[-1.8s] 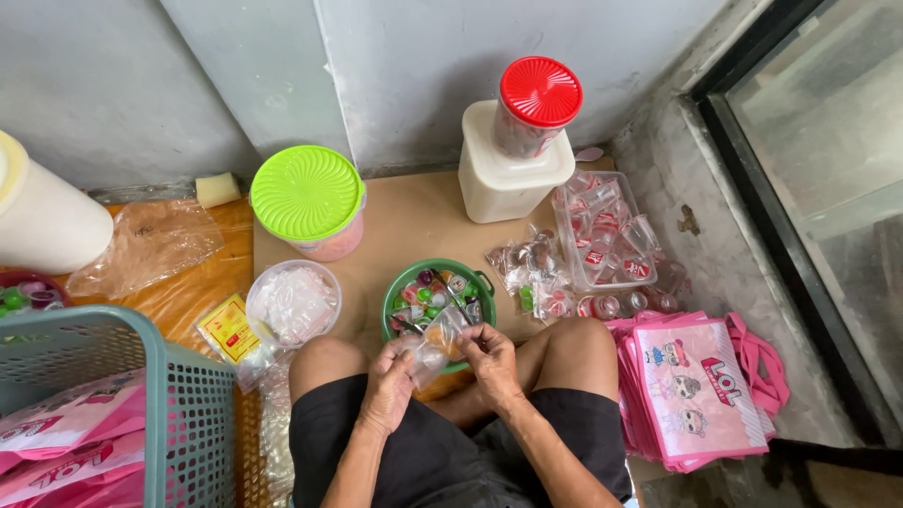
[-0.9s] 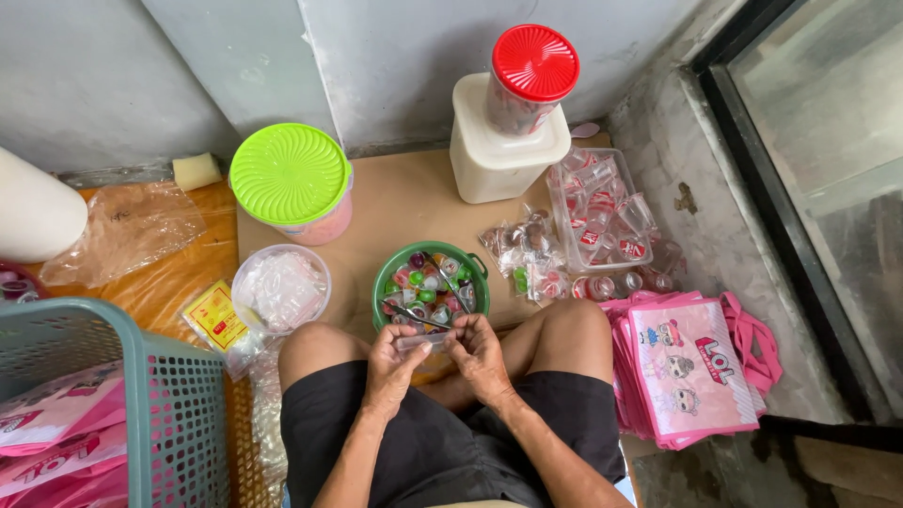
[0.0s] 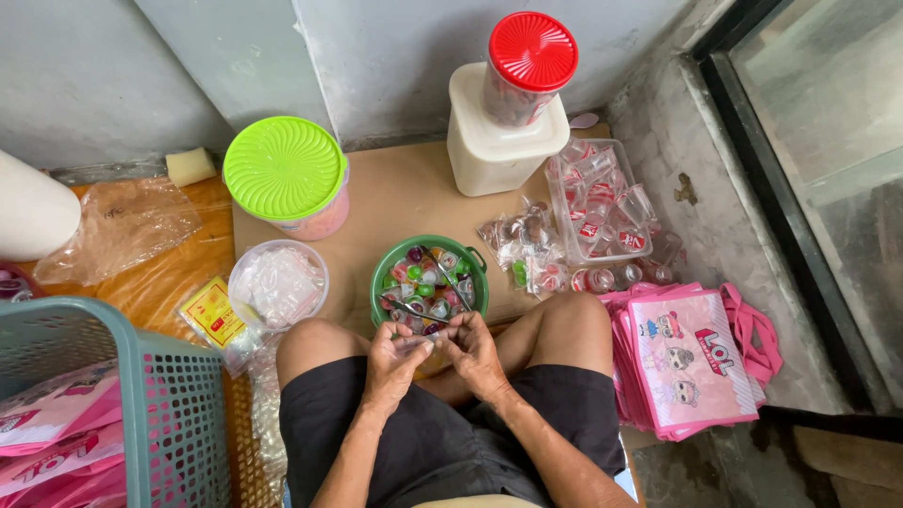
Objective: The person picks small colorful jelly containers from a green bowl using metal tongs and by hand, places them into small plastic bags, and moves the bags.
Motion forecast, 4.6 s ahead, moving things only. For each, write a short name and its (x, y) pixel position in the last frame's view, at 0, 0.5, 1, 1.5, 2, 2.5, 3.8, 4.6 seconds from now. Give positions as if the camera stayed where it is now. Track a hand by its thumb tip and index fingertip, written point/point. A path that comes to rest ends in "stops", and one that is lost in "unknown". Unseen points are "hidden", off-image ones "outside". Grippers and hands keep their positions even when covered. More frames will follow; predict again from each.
clear plastic bag with orange and pale jellies: (427, 350) (431, 347) (437, 347) (436, 354) (434, 359) (438, 352) (531, 264) (548, 269)
left hand: (431, 344)/(410, 333) (426, 342)/(407, 333) (429, 344)/(406, 329) (432, 350)/(414, 338) (431, 353)/(416, 348) (420, 343)/(403, 344) (406, 319)/(398, 319) (409, 310)/(400, 311)
right hand: (439, 343)/(449, 324) (450, 336)/(458, 322) (442, 343)/(449, 330) (442, 354)/(446, 341) (447, 358)/(447, 341) (463, 356)/(464, 346) (548, 264)/(547, 263) (569, 261)/(565, 251)

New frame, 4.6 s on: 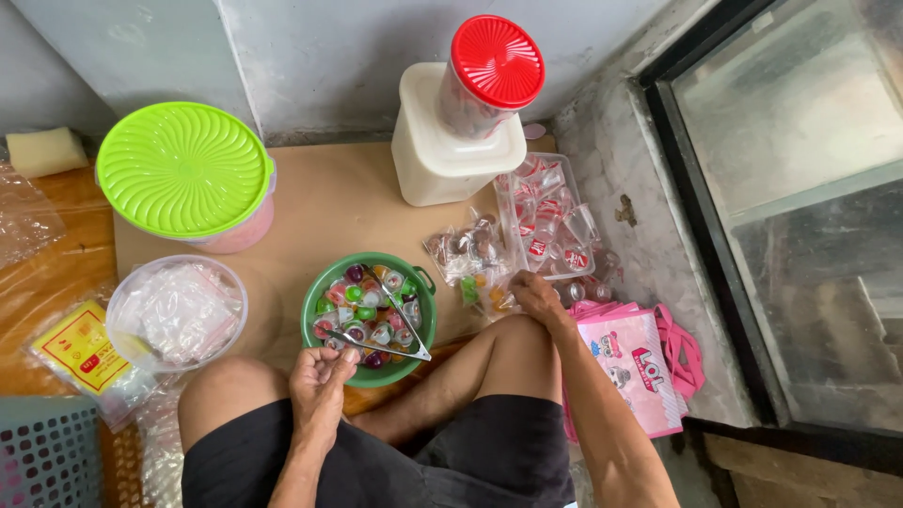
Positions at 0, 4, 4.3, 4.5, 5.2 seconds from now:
clear plastic bag with orange and pale jellies: (499, 296) (482, 284) (482, 289) (488, 292) (483, 297)
right hand: (520, 288)/(516, 278) (466, 301)/(479, 299) (486, 299)/(499, 306) (495, 291)/(514, 298) (489, 393)/(489, 380)

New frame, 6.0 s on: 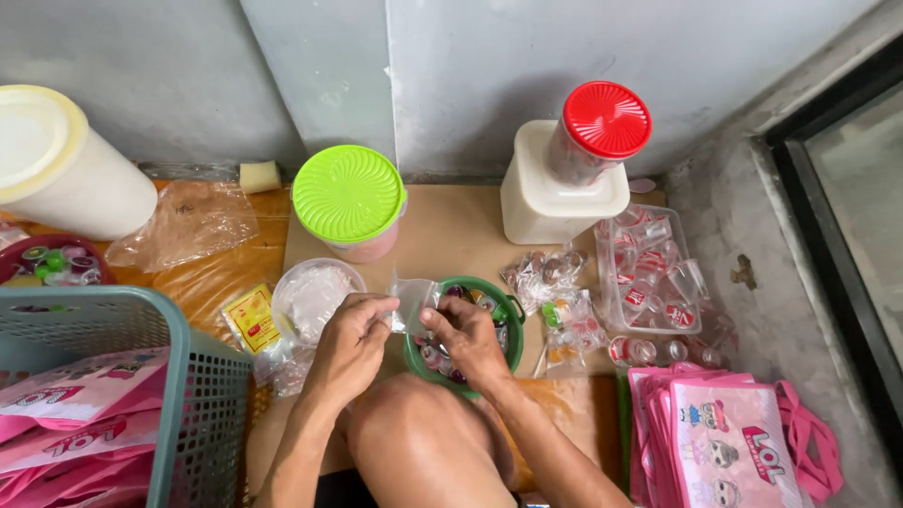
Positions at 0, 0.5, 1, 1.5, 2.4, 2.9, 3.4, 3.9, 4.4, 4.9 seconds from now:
clear plastic bag for green and white jellies: (411, 303) (469, 314) (465, 266) (390, 278) (417, 266) (401, 266) (407, 266) (409, 266) (418, 268) (424, 263)
green jelly cup: hidden hidden hidden hidden (461, 295) (415, 285) (417, 284) (420, 282) stops
left hand: (385, 323)/(401, 304) (459, 340)/(462, 330) (467, 270)/(459, 289) (394, 259)/(404, 262) (438, 252)/(441, 261) (406, 249)/(415, 245) (403, 250)/(417, 248) (411, 251)/(415, 257) (413, 241)/(416, 268) (442, 250)/(414, 270)
right hand: (420, 316)/(423, 318) (467, 323)/(474, 350) (492, 289)/(492, 286) (499, 315)/(501, 302) (458, 310)/(458, 284) (468, 278)/(457, 266) (453, 314)/(451, 309) (462, 298)/(467, 276) (458, 298)/(471, 277) (456, 284)/(470, 275)

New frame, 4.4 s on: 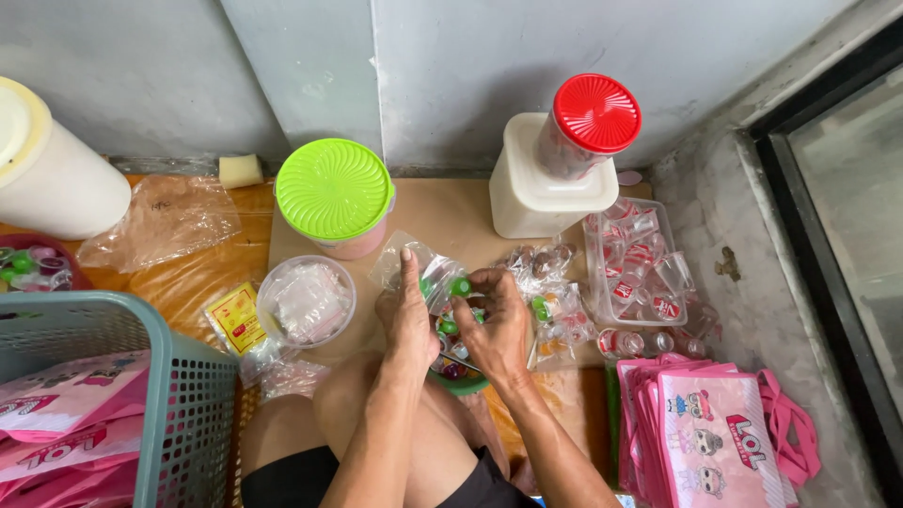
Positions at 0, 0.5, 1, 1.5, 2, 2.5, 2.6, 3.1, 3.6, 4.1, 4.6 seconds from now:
green jelly cup: (425, 286) (423, 280) (421, 275) (403, 268) hidden hidden hidden (399, 273) (397, 274) (407, 276) (405, 272)
green jelly cup: (460, 286) (462, 273) (447, 268) (432, 254) (425, 247) (412, 251) (397, 248) (393, 251) (391, 249) (403, 249) (399, 251)
white jelly cup: hidden hidden hidden hidden hidden hidden hidden hidden (462, 286) (467, 280) (444, 271)
left hand: (413, 242)/(415, 268) (443, 251)/(413, 271) (452, 264)/(428, 266) (415, 250)/(422, 264) (426, 259)/(430, 265) (429, 256)/(427, 260) (427, 248)/(405, 248) (431, 251)/(405, 246) (432, 252)/(403, 255) (437, 258)/(414, 255) (441, 257)/(414, 255)
right hand: (458, 300)/(472, 279) (456, 286)/(471, 277) (455, 289)/(453, 281) (454, 297)/(435, 279) (452, 303)/(435, 312) (455, 296)/(435, 295) (458, 281)/(448, 270) (436, 329)/(439, 317) (461, 299)/(468, 274) (465, 295)/(470, 271) (454, 284)/(457, 255)

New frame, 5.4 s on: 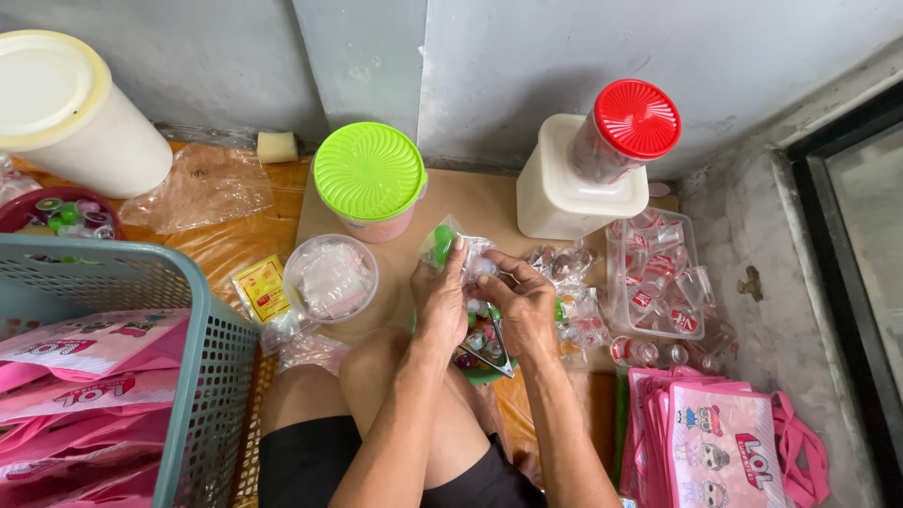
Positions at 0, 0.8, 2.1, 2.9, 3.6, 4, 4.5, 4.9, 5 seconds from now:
clear plastic bag for green and white jellies: (456, 253) (462, 251) (456, 240) (453, 242) (458, 240) (468, 241) (469, 246) stops
white jelly cup: (480, 267) (477, 260) (463, 238) (458, 238) (461, 235) (475, 236) (474, 241) (479, 237) (479, 236)
white jelly cup: hidden hidden (530, 245) (481, 253) (481, 252) (493, 257) stops
left hand: (457, 237)/(448, 239) (506, 265)/(467, 251) (478, 239)/(455, 228) (477, 246)/(457, 238) (475, 248)/(461, 242) (491, 249)/(472, 246) (484, 249)/(468, 243) (482, 241)/(466, 236) (480, 239)/(474, 236)
right hand: (481, 281)/(491, 254) (498, 264)/(497, 257) (520, 257)/(554, 233) (489, 261)/(491, 249) (496, 256)/(489, 251) (511, 260)/(499, 252) (506, 265)/(508, 261) (517, 248)/(518, 255) (516, 254)/(519, 260)

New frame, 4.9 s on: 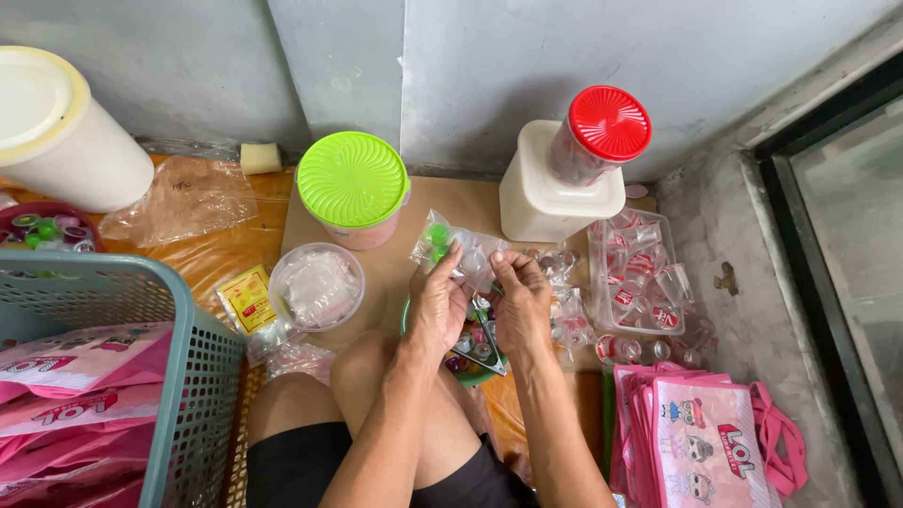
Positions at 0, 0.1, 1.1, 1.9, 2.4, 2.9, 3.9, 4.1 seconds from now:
clear plastic bag for green and white jellies: (456, 250) (456, 249) (399, 425) (414, 419) stops
green jelly cup: (437, 253) (436, 250) (414, 437) (432, 433) stops
green jelly cup: (437, 234) (436, 233) (392, 460) (409, 457) stops
white jelly cup: (460, 241) (460, 240) (391, 436) (403, 432) (404, 430) (407, 430) (399, 434) (399, 433)
white jelly cup: (474, 262) (469, 263) (407, 415) (418, 408) stops
left hand: (463, 245)/(448, 241) (461, 244)/(455, 241) (380, 426)/(371, 399) (391, 406)/(363, 368) (394, 403)/(372, 367) (404, 406)/(370, 355) (393, 400)/(363, 363) (385, 399)/(354, 365)
right hand: (497, 251)/(499, 258) (496, 257)/(500, 263) (427, 381)/(431, 364) (434, 381)/(445, 358) (426, 384)/(437, 366) (424, 387)/(438, 366) (442, 377)/(458, 369) (441, 378)/(458, 370)

